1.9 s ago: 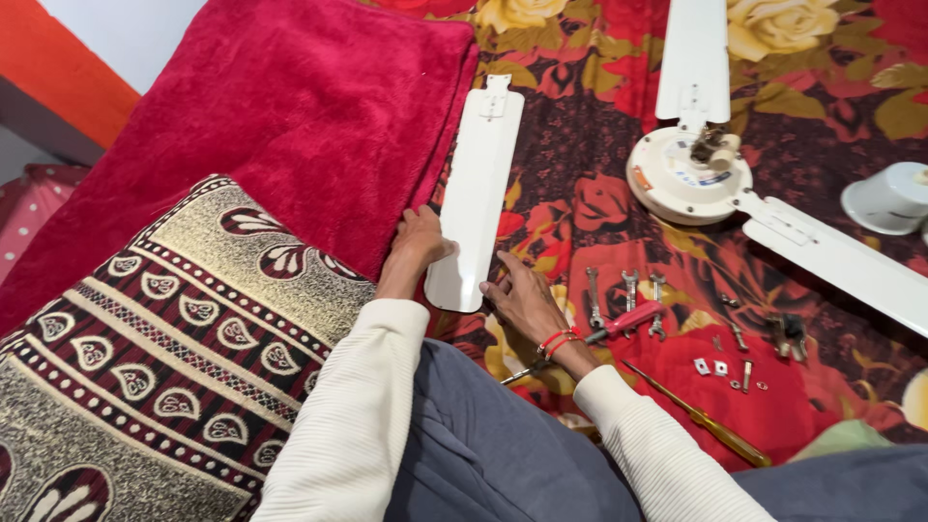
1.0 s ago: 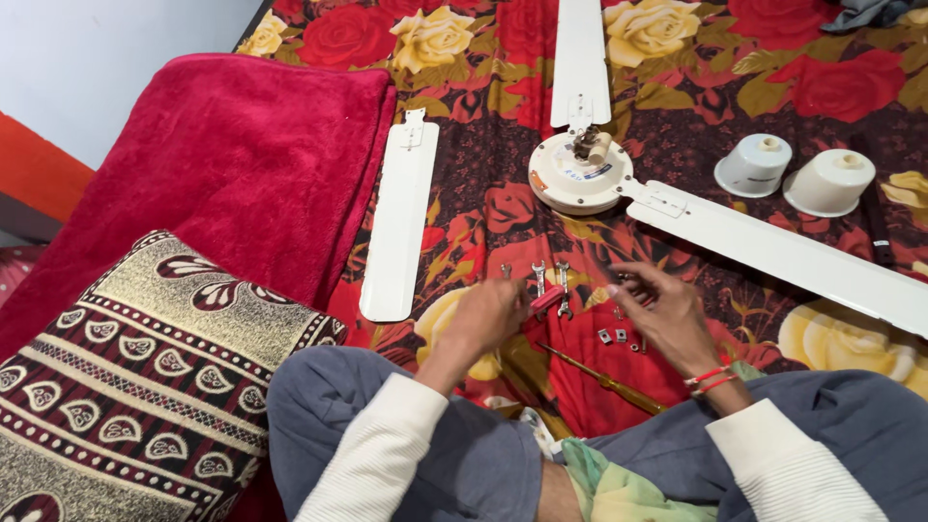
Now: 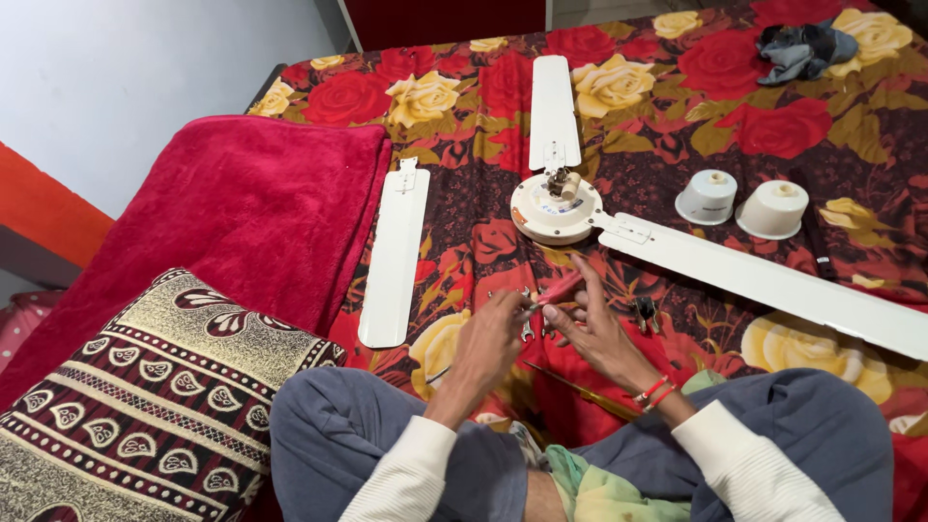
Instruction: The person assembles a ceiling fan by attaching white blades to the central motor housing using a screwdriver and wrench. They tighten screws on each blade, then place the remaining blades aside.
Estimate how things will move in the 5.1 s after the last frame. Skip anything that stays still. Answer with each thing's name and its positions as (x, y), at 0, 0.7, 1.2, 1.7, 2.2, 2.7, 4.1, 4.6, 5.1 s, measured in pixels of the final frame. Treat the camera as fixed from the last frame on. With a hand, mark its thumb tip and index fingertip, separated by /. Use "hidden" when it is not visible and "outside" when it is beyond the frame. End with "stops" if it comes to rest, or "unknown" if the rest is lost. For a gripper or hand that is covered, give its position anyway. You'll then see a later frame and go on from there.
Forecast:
red-handled screwdriver: (534, 306) (644, 194) (612, 140) (602, 144) (597, 146) (589, 151) (610, 155) (603, 149) (603, 144)
left hand: (522, 320)/(526, 308) (562, 323)/(560, 300) (559, 327)/(561, 303) (556, 324)/(557, 300) (554, 309)/(555, 286) (594, 151)/(584, 130) (614, 158)/(616, 150) (608, 153)/(604, 143) (608, 157)/(597, 149)
right hand: (550, 312)/(575, 258) (637, 189)/(697, 108) (612, 128)/(640, 74) (606, 130)/(629, 81) (597, 105)/(610, 88) (586, 101)/(589, 90) (648, 84)/(638, 122) (627, 86)/(614, 97) (602, 100)/(612, 88)

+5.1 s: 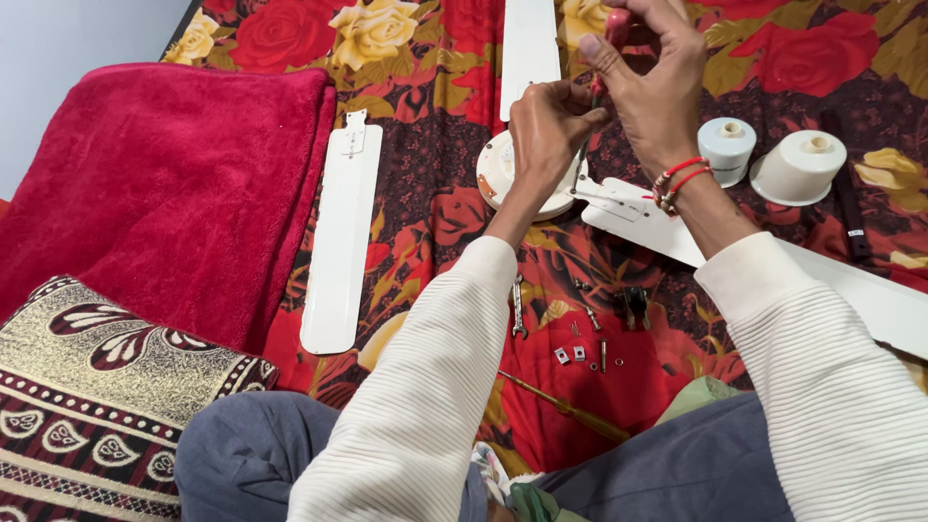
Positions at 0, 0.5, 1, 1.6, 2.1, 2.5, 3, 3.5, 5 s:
red-handled screwdriver: (596, 99) (595, 101) (588, 104) (601, 99) (602, 104) (608, 105) (615, 104) (602, 95) (590, 100)
left hand: (604, 111)/(590, 100) (599, 123)/(594, 105) (588, 120)/(600, 107) (606, 119)/(605, 104) (604, 118)/(612, 96) (617, 114)/(615, 106) (617, 116)/(619, 88) (603, 114)/(615, 99) (603, 121)/(595, 111)
right hand: (589, 36)/(605, 16) (595, 38)/(599, 13) (604, 26)/(594, 13) (607, 26)/(609, 28) (619, 35)/(629, 39) (618, 30)/(628, 37) (614, 26)/(623, 40) (615, 26)/(639, 33) (623, 21)/(623, 46)

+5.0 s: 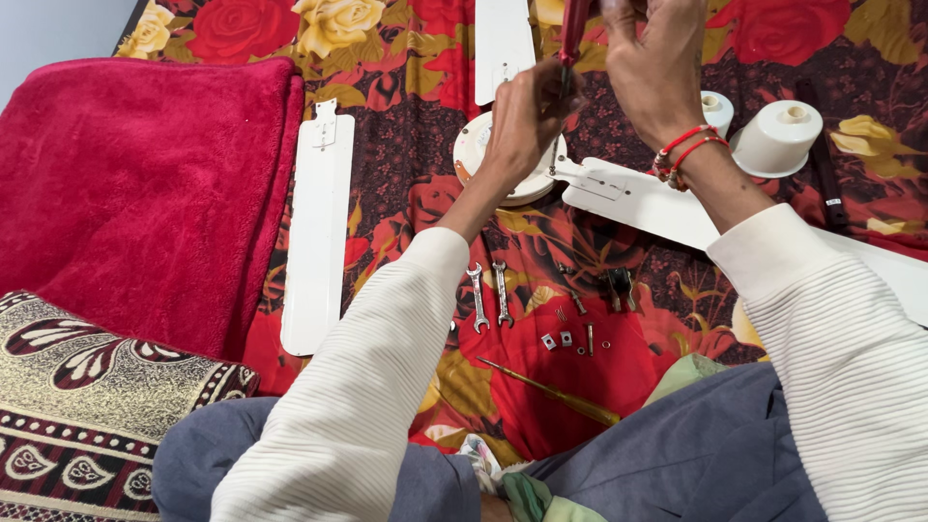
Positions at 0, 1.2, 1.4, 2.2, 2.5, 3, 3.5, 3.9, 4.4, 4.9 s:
red-handled screwdriver: (566, 73) (470, 129) (431, 230) (383, 304) (375, 336) stops
small dark blade screw: (552, 171) (552, 171) (552, 174) (537, 203) (503, 315) (503, 337) (504, 333) (501, 324) (540, 274) (543, 280)
left hand: (581, 96)/(572, 86) (490, 156)/(485, 148) (455, 245)/(450, 240) (395, 326)/(365, 301) (466, 299)/(476, 295) (499, 333)/(511, 329) (500, 325)/(510, 317) (499, 320)/(510, 311) (496, 324)/(503, 303) (496, 324)/(502, 299)
right hand: outside/(598, 15) (566, 88)/(567, 91) (556, 166)/(564, 154) (533, 205)/(546, 198) (505, 323)/(506, 309) (505, 350)/(502, 336) (499, 347)/(499, 329) (505, 343)/(499, 324) (544, 280)/(547, 270) (544, 286)/(546, 275)

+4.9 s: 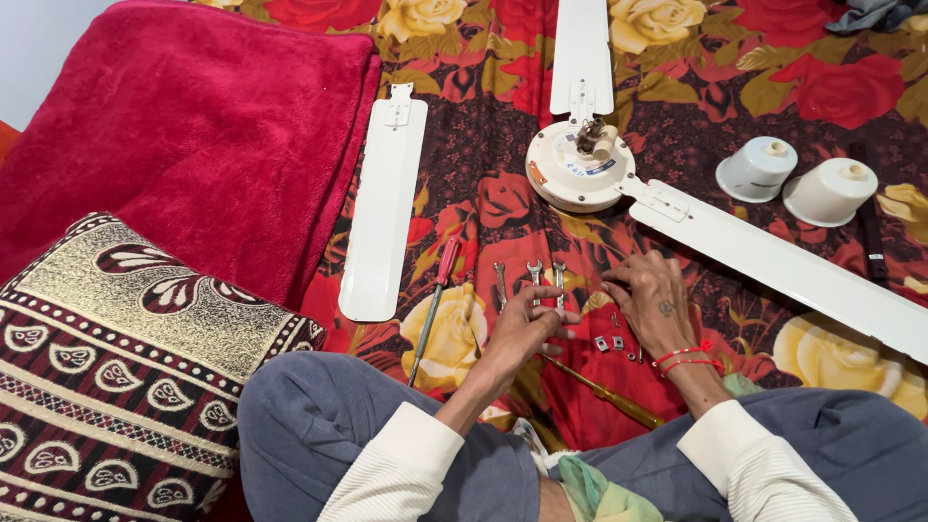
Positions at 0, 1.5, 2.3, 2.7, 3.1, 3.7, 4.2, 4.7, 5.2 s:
red-handled screwdriver: (434, 309) (464, 278) (744, 59) (712, 80) (705, 79) (696, 76) stops
left hand: (556, 314)/(560, 292) (464, 285)/(449, 277) (714, 81)/(720, 45) (662, 102)/(668, 88) (668, 100)/(677, 72) (671, 85)/(681, 58) (663, 84)/(683, 48) (669, 82)/(683, 49) (662, 86)/(683, 54)
right hand: (605, 285)/(607, 276) (607, 308)/(608, 284) unknown

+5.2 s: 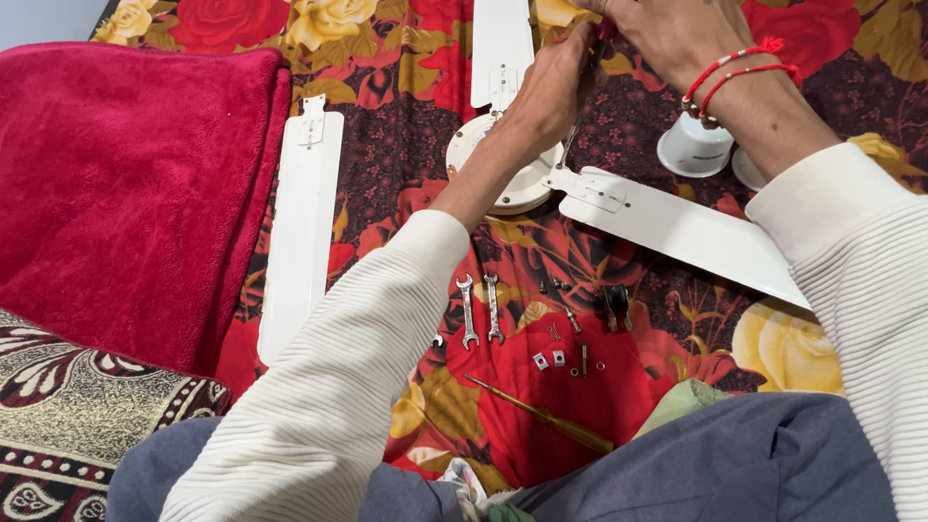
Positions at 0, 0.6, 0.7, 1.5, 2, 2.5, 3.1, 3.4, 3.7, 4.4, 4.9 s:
red-handled screwdriver: (593, 58) (592, 59) (591, 60) (589, 87) (588, 85) (586, 88) (591, 80) (586, 80) (581, 79) (580, 66) (584, 74)
left hand: (578, 73)/(593, 34) (582, 69)/(596, 67) (585, 70)/(596, 78) (567, 70)/(595, 77) (594, 80)/(584, 72) (583, 92)/(588, 76) (587, 92)/(576, 83) (590, 93)/(573, 88) (594, 96)/(583, 90) (588, 82)/(577, 88) (605, 91)/(574, 98)
right hand: (612, 0)/(605, 0) outside/(616, 11) outside/(607, 6) outside/(629, 21) outside/(633, 25) outside/(640, 11) outside/(624, 36) outside/(612, 28) outside/(625, 31) outside outside

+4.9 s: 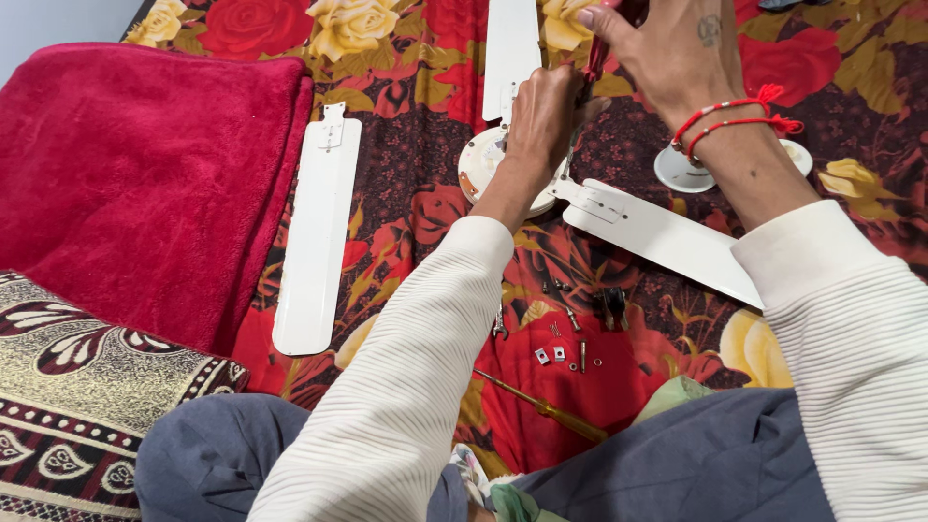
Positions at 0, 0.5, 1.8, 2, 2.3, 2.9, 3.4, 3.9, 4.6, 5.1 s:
red-handled screwdriver: (587, 87) (578, 89) (588, 90) (591, 84) (586, 90) (600, 85) (606, 88) (602, 78) (598, 78) (597, 87)
left hand: (605, 105)/(576, 109) (582, 104)/(585, 99) (600, 99)/(577, 101) (595, 95)/(596, 89) (587, 104)/(586, 96) (593, 99)/(601, 96) (612, 105)/(591, 105) (595, 95)/(611, 90) (593, 93)/(601, 65) (613, 95)/(593, 88)
right hand: (590, 18)/(620, 18) (593, 28)/(604, 29) (603, 10)/(653, 11) outside/(653, 0) (588, 21)/(612, 16) (628, 19)/(632, 3) (632, 14)/(639, 16) (639, 1)/(644, 20) (629, 2)/(632, 32) (614, 4)/(642, 33)

